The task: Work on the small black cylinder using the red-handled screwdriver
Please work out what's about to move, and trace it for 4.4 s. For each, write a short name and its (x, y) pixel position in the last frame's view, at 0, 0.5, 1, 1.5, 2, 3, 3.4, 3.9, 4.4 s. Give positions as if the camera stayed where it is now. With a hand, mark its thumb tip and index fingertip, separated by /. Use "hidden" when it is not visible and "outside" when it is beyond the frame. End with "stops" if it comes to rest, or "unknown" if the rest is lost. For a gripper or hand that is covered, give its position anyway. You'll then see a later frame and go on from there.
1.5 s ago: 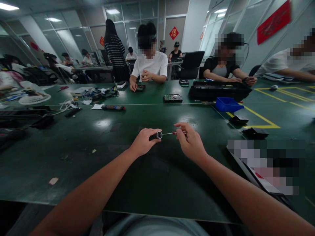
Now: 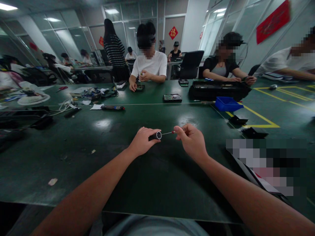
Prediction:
red-handled screwdriver: (175, 132) (174, 133) (175, 134) (176, 130) (178, 130) stops
small black cylinder: (155, 136) (154, 137) (154, 136) (154, 135) (155, 136) (149, 129) (154, 134) (155, 135) (116, 126)
left hand: (160, 140)/(161, 131) (159, 140)/(161, 131) (159, 140)/(161, 131) (159, 139)/(161, 129) (159, 140)/(162, 132) (157, 129)/(155, 128) (159, 137)/(160, 136) (162, 139)/(161, 137) (120, 121)/(123, 119)
right hand: (174, 126)/(177, 134) (173, 131)/(173, 131) (175, 130)/(171, 127) (179, 125)/(175, 127) (183, 122)/(180, 126) (183, 124)/(180, 127) (185, 123)/(181, 125) (183, 123)/(180, 126) (182, 124)/(178, 126)

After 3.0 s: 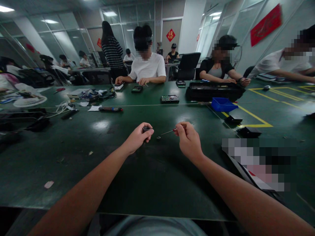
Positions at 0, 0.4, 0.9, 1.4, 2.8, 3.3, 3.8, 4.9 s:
small black cylinder: (146, 130) (151, 135) (153, 136) (114, 127) hidden hidden hidden hidden
small black cylinder: hidden hidden hidden hidden hidden hidden (41, 136) (155, 138)
left hand: (153, 130)/(152, 129) (156, 138)/(157, 137) (160, 140)/(158, 138) (117, 122)/(121, 121) unknown

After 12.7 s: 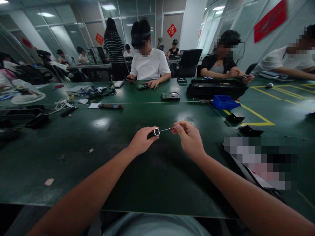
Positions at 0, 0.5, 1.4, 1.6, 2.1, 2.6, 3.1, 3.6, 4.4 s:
small round metal end cap: (157, 132) (159, 133) (159, 134) (159, 135) (158, 135) (159, 133) (160, 136) (162, 138) (162, 138)
right hand: (176, 125)/(174, 126) (183, 120)/(180, 124) (178, 123)/(176, 126) (180, 123)/(177, 125) (178, 124)/(176, 127) (179, 124)/(176, 127) (179, 124)/(176, 127) (177, 125)/(174, 128) (179, 124)/(177, 127)

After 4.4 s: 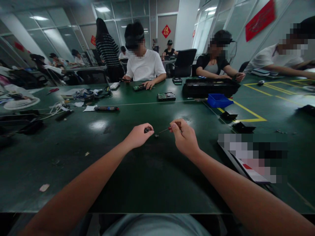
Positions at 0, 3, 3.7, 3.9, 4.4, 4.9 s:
small black cylinder: hidden (56, 133) (148, 134) (152, 137) (147, 133) (148, 135)
left hand: (154, 131)/(154, 131) (53, 128)/(54, 125) (150, 139)/(152, 130) (155, 141)/(159, 134) (150, 136)/(153, 128) (151, 137)/(154, 128)
right hand: (173, 124)/(171, 127) (168, 126)/(167, 129) (167, 128)/(166, 130) (165, 129)/(168, 136) (170, 127)/(167, 125) (166, 126)/(173, 138)

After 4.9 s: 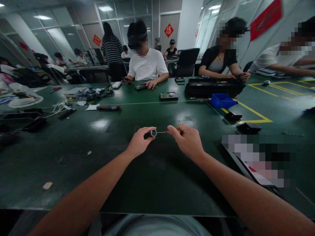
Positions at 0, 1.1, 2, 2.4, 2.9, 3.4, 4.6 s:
right hand: (169, 126)/(177, 139) (173, 125)/(170, 127) (174, 126)/(172, 127) (172, 128)/(170, 129) (170, 130)/(169, 130) (169, 131)/(168, 131) (169, 131)/(167, 133)

